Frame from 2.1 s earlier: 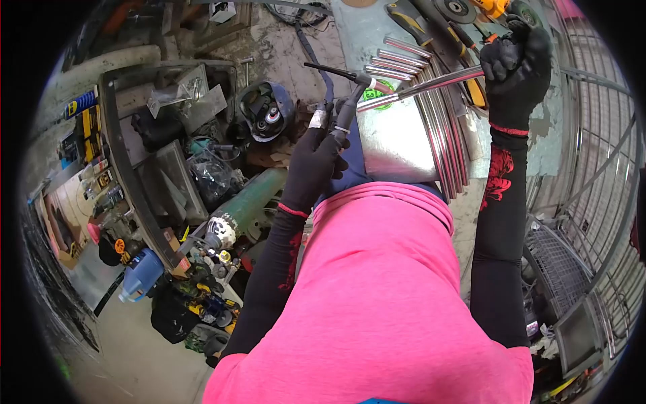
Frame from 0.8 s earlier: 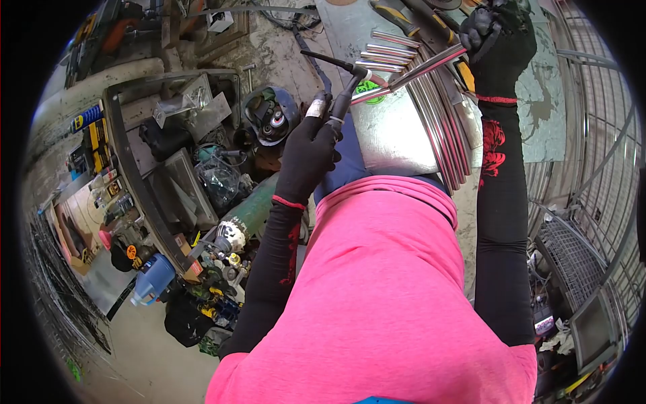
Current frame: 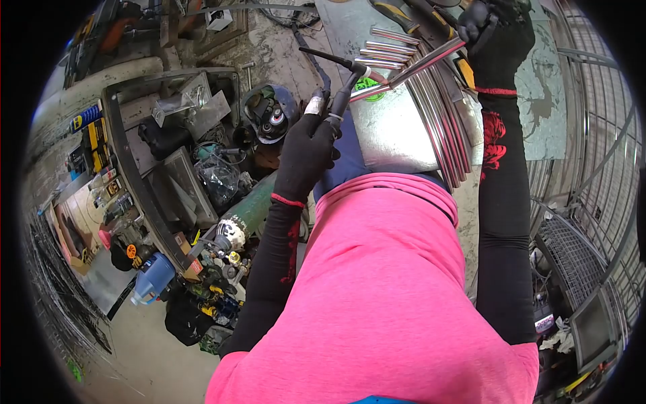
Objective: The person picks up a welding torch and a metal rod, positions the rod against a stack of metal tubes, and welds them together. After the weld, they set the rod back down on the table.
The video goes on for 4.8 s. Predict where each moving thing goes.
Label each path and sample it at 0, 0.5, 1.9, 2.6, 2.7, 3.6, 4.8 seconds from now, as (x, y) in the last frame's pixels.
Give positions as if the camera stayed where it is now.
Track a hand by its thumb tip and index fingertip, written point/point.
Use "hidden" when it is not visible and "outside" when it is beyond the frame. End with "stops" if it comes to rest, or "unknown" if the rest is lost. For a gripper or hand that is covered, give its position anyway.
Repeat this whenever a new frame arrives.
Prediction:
left hand: (333, 122)/(332, 110) (330, 129)/(334, 117) (334, 124)/(338, 130) (335, 139)/(331, 124) (337, 128)/(326, 110) (335, 129)/(319, 101) (334, 127)/(318, 100)
right hand: outside/(491, 7) outside outside (483, 0)/outside outside outside outside

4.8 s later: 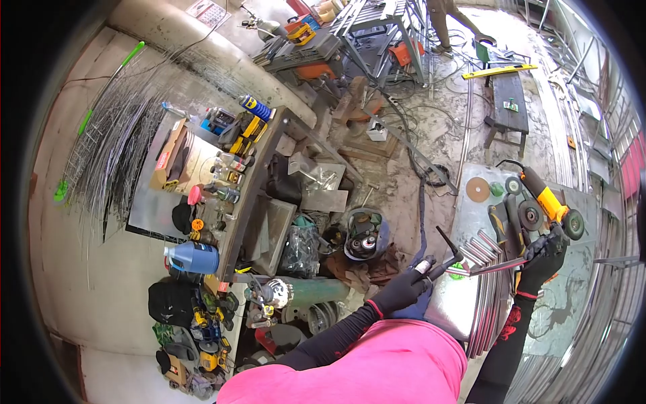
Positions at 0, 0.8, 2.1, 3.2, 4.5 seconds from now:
black TIG welding torch: (438, 271) (437, 272) (302, 210) (251, 94) (333, 135)
angled steel tube: (495, 268) (494, 271) (483, 299) hidden hidden
left hand: (428, 282)/(428, 260) (427, 283)/(427, 268) (300, 213)/(313, 215) (248, 110)/(256, 109) (336, 138)/(336, 142)
right hand: (556, 233)/(553, 226) (556, 243)/(553, 235) (498, 342)/(499, 334) (416, 241)/(426, 234) (436, 75)/(442, 77)

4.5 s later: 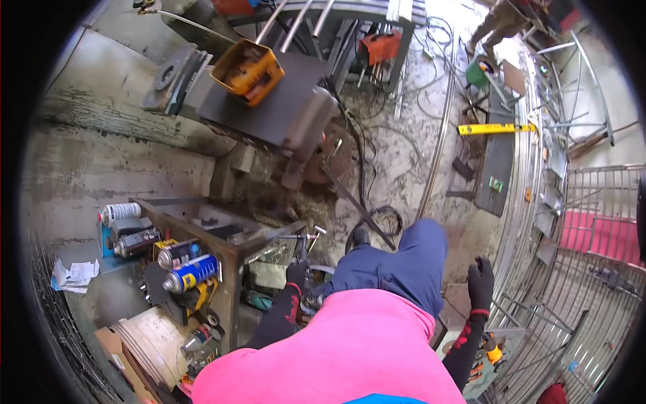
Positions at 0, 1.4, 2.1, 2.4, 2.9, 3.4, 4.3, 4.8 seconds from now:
black TIG welding torch: (300, 249) hidden hidden hidden (367, 382) (373, 401) (369, 342) (378, 364)
left hand: (307, 261)/(306, 263) (342, 292)/(341, 295) (365, 284)/(363, 292) (368, 285)/(365, 295) (374, 364)/(373, 375) (373, 381)/(377, 387) (375, 341)/(375, 336) (386, 362)/(387, 356)
right hand: (474, 266)/(476, 260) outside outside outside outside outside (329, 298)/(318, 291) (316, 270)/(318, 260)

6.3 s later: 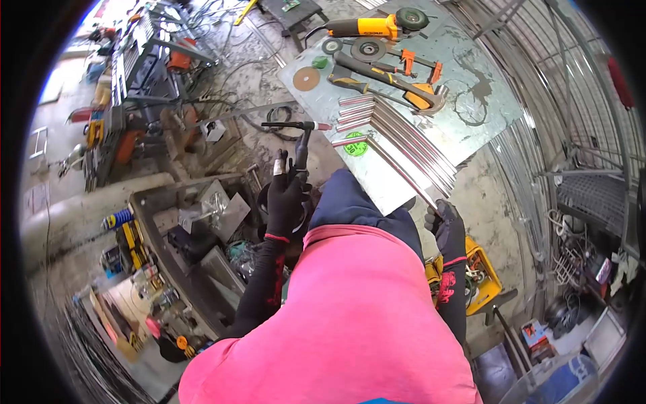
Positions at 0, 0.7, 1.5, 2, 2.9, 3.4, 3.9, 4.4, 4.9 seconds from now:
black TIG welding torch: (302, 151) (309, 166) (327, 164) (327, 174) (339, 178) stops
angled steel tube: (394, 165) (388, 146) (390, 126) (390, 136) (402, 146) stops
left hand: (300, 177)/(284, 155) (304, 185)/(309, 182) (330, 185)/(324, 176) (330, 191)/(332, 194) (340, 196)/(343, 199) stops
right hand: (447, 204)/(441, 201) (435, 163)/(439, 152) (441, 123)/(436, 110) (443, 106)/(434, 102) (464, 131)/(456, 120) (463, 128)/(454, 119) (461, 127)/(454, 116) (459, 124)/(451, 113) (458, 122)/(450, 112)

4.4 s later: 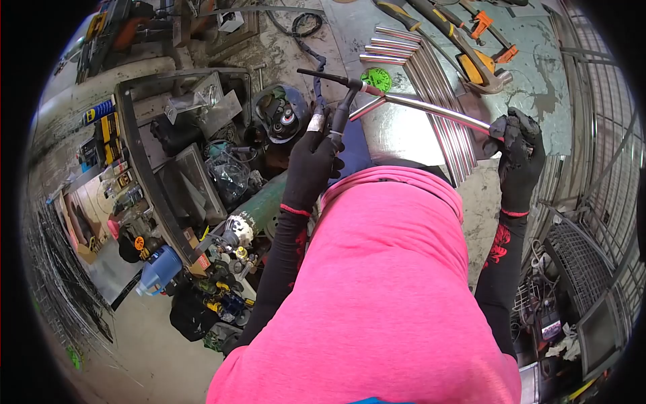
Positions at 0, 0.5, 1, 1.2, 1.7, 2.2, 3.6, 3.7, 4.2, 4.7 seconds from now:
right hand: (513, 128)/(510, 110) (514, 127)/(509, 108) (512, 126)/(510, 106) (515, 123)/(513, 105) (515, 118)/(511, 99) (516, 117)/(511, 98) (513, 107)/(512, 90) (513, 107)/(512, 90) (512, 106)/(512, 90) (508, 105)/(510, 85)

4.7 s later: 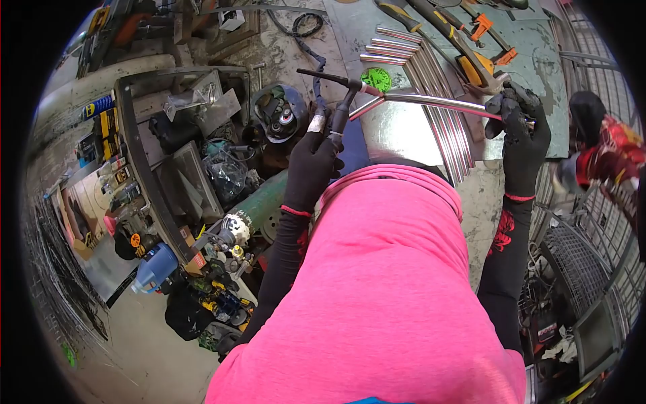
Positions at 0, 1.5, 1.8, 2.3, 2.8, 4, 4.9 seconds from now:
angled steel tube: (434, 101) (435, 127) (437, 128) (438, 125) (439, 120) (439, 117) (440, 115)
right hand: (507, 104)/(509, 85) (503, 149)/(506, 135) (504, 149)/(507, 133) (502, 143)/(509, 129) (506, 128)/(509, 116) (504, 119)/(505, 109) (505, 111)/(512, 100)

